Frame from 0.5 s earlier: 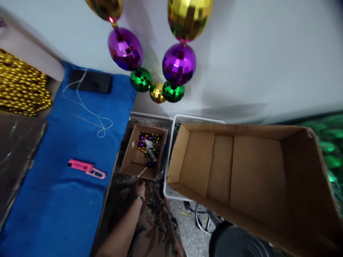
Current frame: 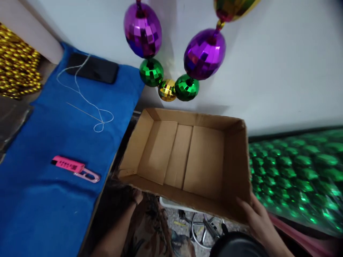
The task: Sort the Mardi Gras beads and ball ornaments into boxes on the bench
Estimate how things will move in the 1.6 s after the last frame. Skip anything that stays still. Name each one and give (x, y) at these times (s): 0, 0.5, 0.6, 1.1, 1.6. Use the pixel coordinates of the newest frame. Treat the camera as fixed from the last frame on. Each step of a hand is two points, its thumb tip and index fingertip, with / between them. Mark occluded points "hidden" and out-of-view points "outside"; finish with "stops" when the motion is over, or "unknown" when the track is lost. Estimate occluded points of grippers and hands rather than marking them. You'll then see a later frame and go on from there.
large empty cardboard box: (185, 161) (152, 131) stops
small cardboard box with beads: (139, 161) (134, 171) stops
green woven sack: hidden (210, 164) (210, 164) (206, 162) (203, 162)
left hand: (143, 193)/(143, 190) (143, 192)/(143, 183) (144, 191)/(143, 183) (153, 190)/(153, 185) (177, 190)/(175, 187)
right hand: (237, 197)/(236, 185) (186, 160)/(191, 148) (182, 159)/(189, 147) (198, 196)/(200, 188) (197, 200)/(191, 194)

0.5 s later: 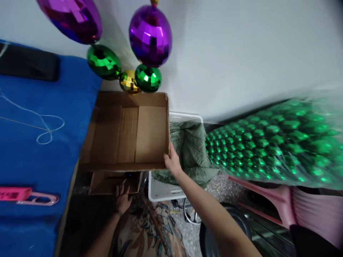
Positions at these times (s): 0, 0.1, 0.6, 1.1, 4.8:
left hand: (129, 196)/(128, 187) (130, 195)/(129, 187) (139, 192)/(138, 187) (164, 185)/(161, 183) unknown
right hand: (165, 155)/(170, 142) (161, 154)/(167, 141) (183, 185)/(185, 177) (184, 188)/(179, 184) (206, 124)/(207, 124)

